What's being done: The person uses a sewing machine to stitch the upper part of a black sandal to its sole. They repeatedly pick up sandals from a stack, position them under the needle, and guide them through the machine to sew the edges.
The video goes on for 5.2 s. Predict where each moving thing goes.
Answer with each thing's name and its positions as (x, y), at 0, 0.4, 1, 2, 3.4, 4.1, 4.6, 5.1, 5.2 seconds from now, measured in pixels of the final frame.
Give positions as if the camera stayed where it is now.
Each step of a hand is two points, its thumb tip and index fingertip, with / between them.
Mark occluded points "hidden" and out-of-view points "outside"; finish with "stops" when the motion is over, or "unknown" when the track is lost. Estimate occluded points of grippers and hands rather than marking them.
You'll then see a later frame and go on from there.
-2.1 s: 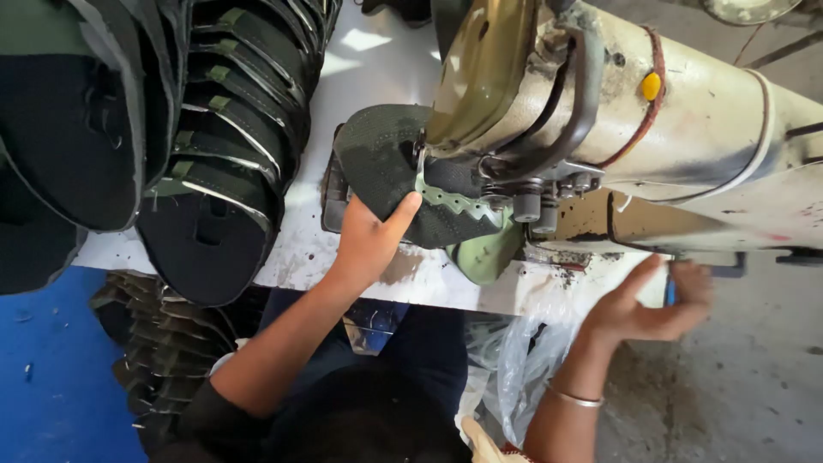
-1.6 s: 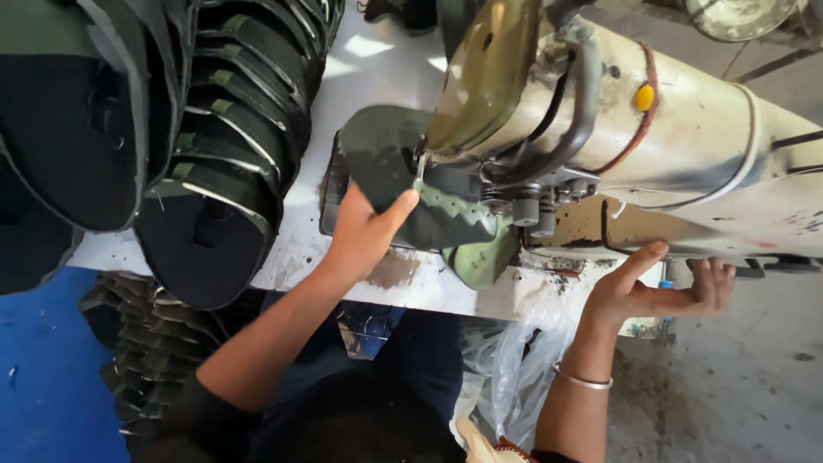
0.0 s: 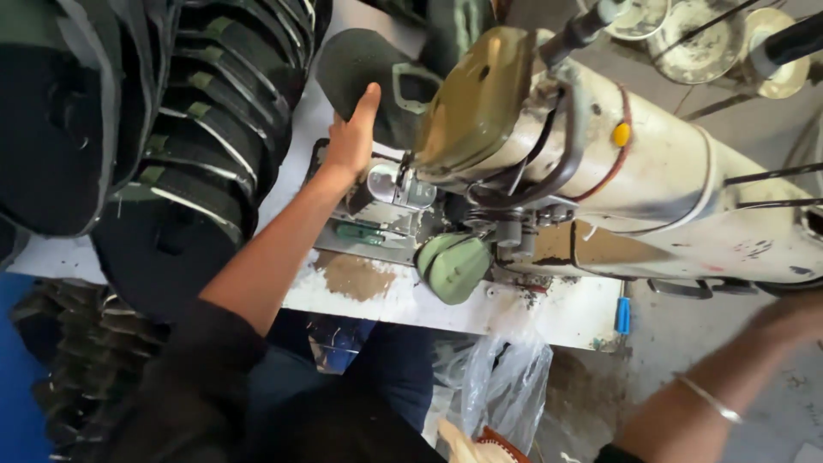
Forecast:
dark green shoe upper: (379, 87) (343, 69) (375, 70) stops
dark green shoe upper: (167, 251) (167, 251) (167, 251) (202, 220) (327, 285) (328, 287) (334, 289) (338, 291) (343, 287)
black and green shoe tongue: hidden hidden (473, 255) (484, 297) (380, 303) (368, 307) (366, 307) (371, 310) (377, 305)
sewing machine handwheel: (805, 251) outside hidden hidden hidden hidden hidden hidden hidden
left hand: (373, 90)/(368, 85) (328, 81)/(324, 100) (246, 312)/(206, 289) (16, 338)/(12, 314) (277, 303)/(306, 285) (273, 300)/(297, 283) (284, 305)/(306, 289) (292, 300)/(307, 281) (299, 295)/(313, 274)
right hand: outside/(813, 281) outside (462, 281)/(479, 254) (500, 314)/(496, 294) (393, 312)/(390, 279) (391, 298)/(382, 276) (383, 299)/(371, 284) (401, 286)/(374, 288) (409, 284)/(382, 283)

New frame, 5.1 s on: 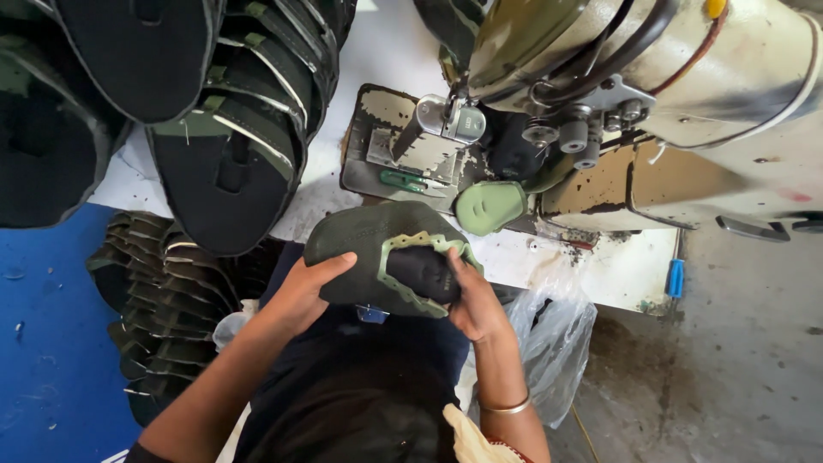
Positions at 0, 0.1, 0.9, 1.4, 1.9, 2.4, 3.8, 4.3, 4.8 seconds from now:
dark green shoe upper: (388, 255) (395, 249) (451, 139) (449, 133) (442, 129) (449, 134) (465, 118) (467, 113) (449, 13)
black and green shoe tongue: (422, 273) (429, 267) (481, 175) (490, 160) (482, 152) (484, 154) hidden hidden hidden
left hand: (349, 257)/(361, 242) (356, 252)/(368, 235) (416, 134)/(424, 116) (425, 156)/(427, 129) (430, 163)/(429, 138) (433, 175)/(430, 155) (440, 111)/(438, 101) (441, 99)/(448, 91) (440, 29)/(444, 17)
right hand: (453, 248)/(424, 252) (462, 247)/(432, 247) (560, 161)/(533, 152) (547, 134)/(508, 131) (709, 221)/(740, 221) (661, 224)/(696, 229) unknown

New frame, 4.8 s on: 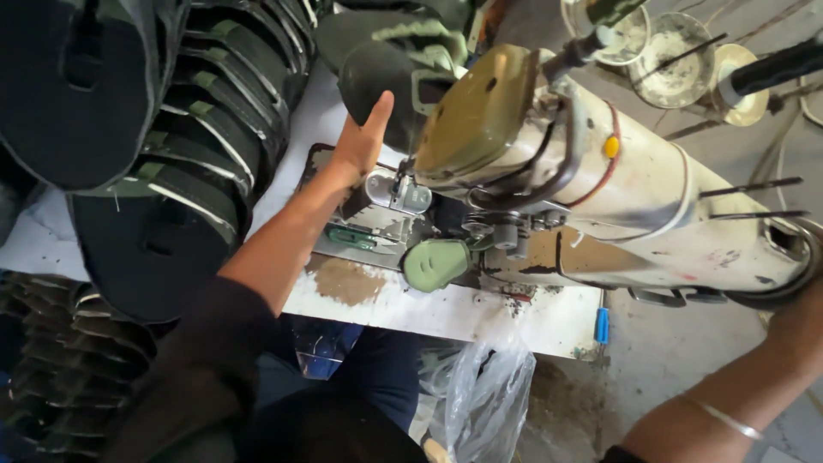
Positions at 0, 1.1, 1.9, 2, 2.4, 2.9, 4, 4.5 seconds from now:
dark green shoe upper: (392, 93) (371, 115) stops
dark green shoe upper: (152, 251) (152, 251) (226, 246) (266, 272) (320, 289) (329, 302) stops
black and green shoe tongue: (436, 264) (454, 297) (454, 350) (451, 353) (417, 325) (395, 334) (358, 340) (350, 340)
left hand: (385, 100)/(390, 88) (78, 220)/(45, 167) (118, 301)/(113, 279) (177, 293)/(177, 270) (256, 302)/(258, 277) (279, 314)/(290, 283) (284, 312)/(308, 298) (283, 311)/(308, 300)
right hand: outside/(799, 237) (476, 289)/(483, 271) (490, 340)/(483, 314) (484, 338)/(476, 309) (424, 311)/(422, 295) (401, 324)/(395, 318) (383, 324)/(377, 293) (376, 317)/(368, 294)

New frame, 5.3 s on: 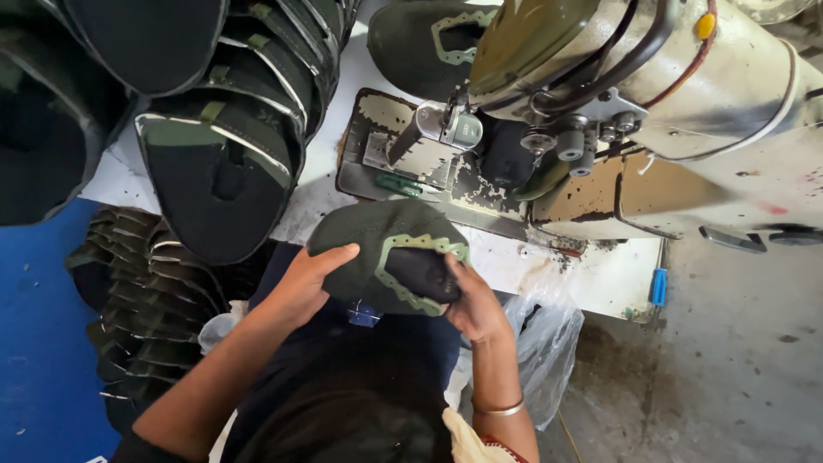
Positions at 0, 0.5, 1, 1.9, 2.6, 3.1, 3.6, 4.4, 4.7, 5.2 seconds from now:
dark green shoe upper: (387, 255) (443, 174) (444, 153) (442, 139) (450, 136) (449, 126) (449, 128) (429, 65) (417, 64) (417, 64)
black and green shoe tongue: (422, 273) (475, 212) (472, 188) (471, 166) (475, 154) (480, 145) hidden hidden hidden hidden
left hand: (352, 249)/(365, 232) (411, 173)/(417, 156) (417, 137)/(422, 115) (425, 175)/(418, 155) (430, 151)/(422, 117) (434, 149)/(428, 127) (430, 118)/(432, 119) (414, 79)/(386, 66) (397, 129)/(363, 112) (249, 268)/(215, 236)
right hand: (452, 254)/(431, 245) (525, 209)/(497, 195) (550, 189)/(531, 173) (635, 250)/(645, 258) (655, 224)/(662, 241) (750, 254)/(768, 262) outside outside (608, 196)/(637, 193) (505, 202)/(534, 193)

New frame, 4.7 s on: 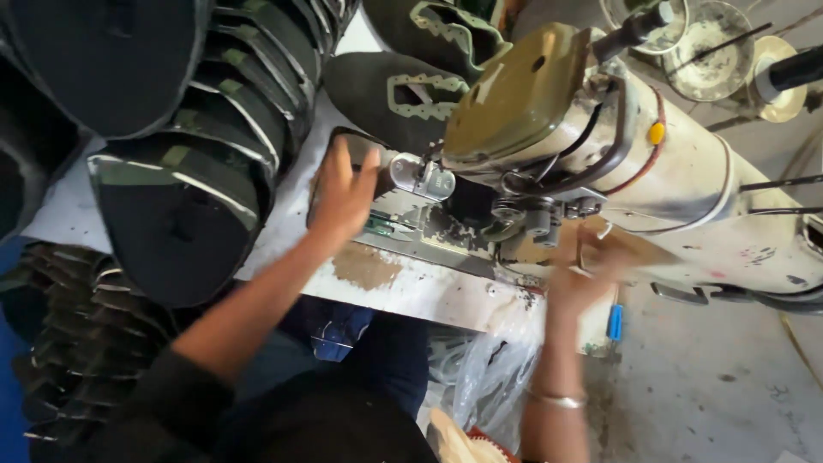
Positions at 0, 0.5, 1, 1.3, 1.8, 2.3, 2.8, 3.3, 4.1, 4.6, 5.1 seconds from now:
dark green shoe upper: hidden outside outside outside outside (330, 296) (346, 285) stops
black and green shoe tongue: hidden (501, 214) (457, 280) (438, 290) (432, 303) (477, 324) (411, 309) (401, 309) (383, 300) stops
left hand: (374, 159)/(339, 139) (215, 294)/(179, 262) (201, 269)/(200, 223) (177, 267)/(81, 221) outside (236, 277)/(241, 264) (291, 282)/(296, 257) (305, 294)/(332, 277) (304, 288)/(325, 275) (307, 293)/(323, 274) (310, 290)/(322, 269)
right hand: (571, 233)/(598, 231) (476, 232)/(503, 224) (459, 299)/(470, 277) (443, 303)/(453, 284) (449, 318)/(451, 294) (508, 342)/(503, 308) (423, 313)/(419, 295) (419, 311)/(416, 278) (403, 297)/(391, 282) (400, 298)/(387, 281) (418, 285)/(393, 276)

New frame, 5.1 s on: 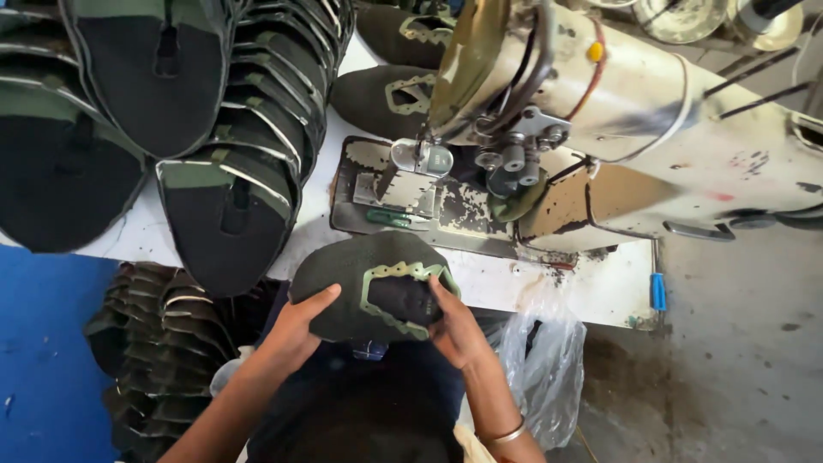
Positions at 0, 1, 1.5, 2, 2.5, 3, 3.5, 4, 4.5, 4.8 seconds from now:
dark green shoe upper: (373, 287) (408, 196) (412, 187) (406, 182) (409, 188) (418, 178) (415, 171) (419, 170) (422, 159) (420, 160)
black and green shoe tongue: (404, 298) (448, 228) (452, 217) (448, 199) (453, 204) (454, 190) hidden hidden hidden hidden
left hand: (335, 290)/(346, 273) (384, 190)/(386, 178) (386, 182)/(391, 173) (402, 208)/(399, 192) (407, 218)/(404, 207) (411, 196)/(403, 174) (410, 184)/(404, 162) (410, 185)/(403, 167) (402, 151)/(406, 143) (408, 153)/(416, 147)
right hand: (435, 279)/(412, 275) (506, 218)/(487, 212) (511, 202)/(493, 197) (635, 244)/(662, 242) (613, 264)/(634, 261) (634, 247)/(655, 244) (608, 256)/(622, 256) (720, 246)/(731, 256) outside outside

